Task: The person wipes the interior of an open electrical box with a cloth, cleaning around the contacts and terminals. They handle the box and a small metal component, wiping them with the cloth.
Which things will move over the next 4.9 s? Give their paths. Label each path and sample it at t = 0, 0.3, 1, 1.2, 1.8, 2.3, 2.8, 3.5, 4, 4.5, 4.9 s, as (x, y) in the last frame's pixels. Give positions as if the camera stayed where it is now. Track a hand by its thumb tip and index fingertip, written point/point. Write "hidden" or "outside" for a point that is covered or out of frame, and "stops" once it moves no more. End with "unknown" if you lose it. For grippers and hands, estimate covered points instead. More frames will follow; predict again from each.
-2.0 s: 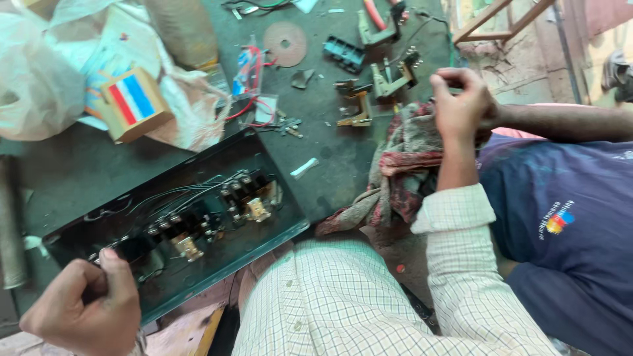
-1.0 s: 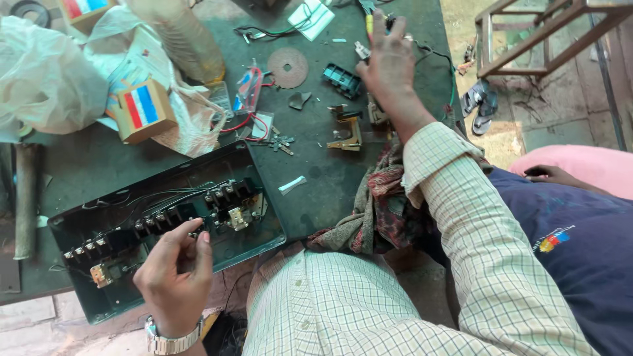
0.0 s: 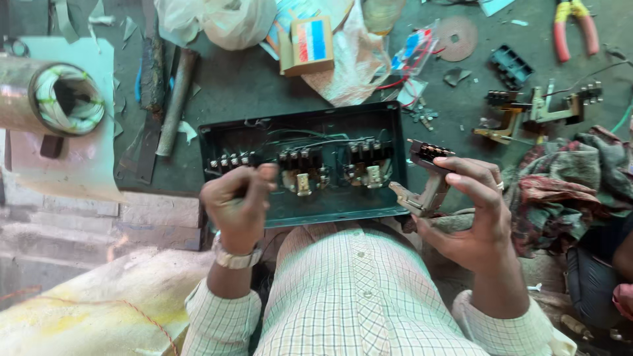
open black electrical box: (303, 166) (303, 166) (303, 166) (303, 166) (303, 166) (303, 166) (303, 166) (291, 142) (333, 164) stops
metal contactor bracket with black contact bar: (427, 183) (337, 201) (223, 218) (180, 210) (180, 178) (215, 172) (233, 164) (224, 170) (256, 170) (261, 187) (261, 187)
brass-toned contactor bracket with black contact bar: (504, 119) (504, 119) (504, 119) (504, 119) (504, 119) (504, 119) (504, 119) (504, 119) (504, 119) (484, 177) (470, 210)
left hand: (275, 161)/(275, 166) (284, 216)/(249, 173) (254, 242)/(225, 196) (206, 234)/(172, 191) (201, 203)/(175, 157) (229, 199)/(215, 149) (241, 187)/(229, 141) (237, 190)/(227, 145) (300, 202)/(271, 143) (367, 227)/(343, 170) (439, 220)/(442, 172)
right hand: (417, 217)/(454, 179) (351, 233)/(354, 188) (255, 200)/(249, 162) (227, 158)/(226, 146) (228, 118)/(225, 114) (247, 125)/(243, 101) (305, 168)/(303, 149) (396, 184)/(401, 171) (524, 174)/(586, 132) (492, 202)/(552, 149) (490, 236)/(558, 165)

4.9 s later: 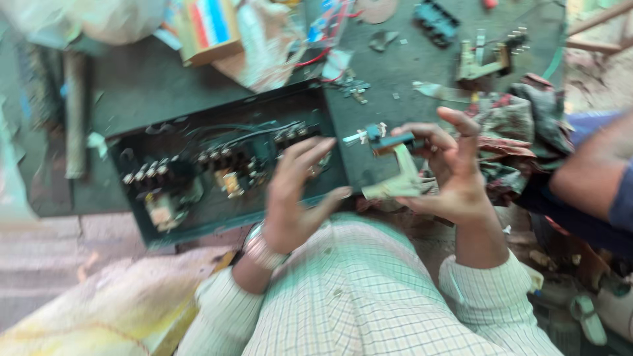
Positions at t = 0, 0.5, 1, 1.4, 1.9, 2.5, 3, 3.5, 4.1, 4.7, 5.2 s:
brass-toned contactor bracket with black contact bar: (398, 168) (387, 177) (387, 163) (388, 154) (375, 134) (371, 145) (366, 149) (360, 152) (369, 146) (362, 142) (342, 154)
left hand: (345, 195)/(331, 148) (364, 183)/(351, 151) (348, 196)/(344, 160) (333, 196)/(328, 161) (327, 196)/(321, 164) (319, 201)/(308, 164) (313, 198)/(302, 158) (310, 193)/(300, 155) (318, 192)/(303, 155) (281, 210)/(262, 187) (278, 209)/(251, 184)
right hand: (396, 199)/(436, 112) (394, 226)/(398, 150) (370, 202)/(368, 160) (360, 197)/(353, 163) (358, 186)/(344, 156) (339, 192)/(335, 160) (333, 193)/(330, 158) (330, 196)/(325, 160) (353, 217)/(330, 141) (323, 218)/(368, 177) (307, 223)/(347, 174)

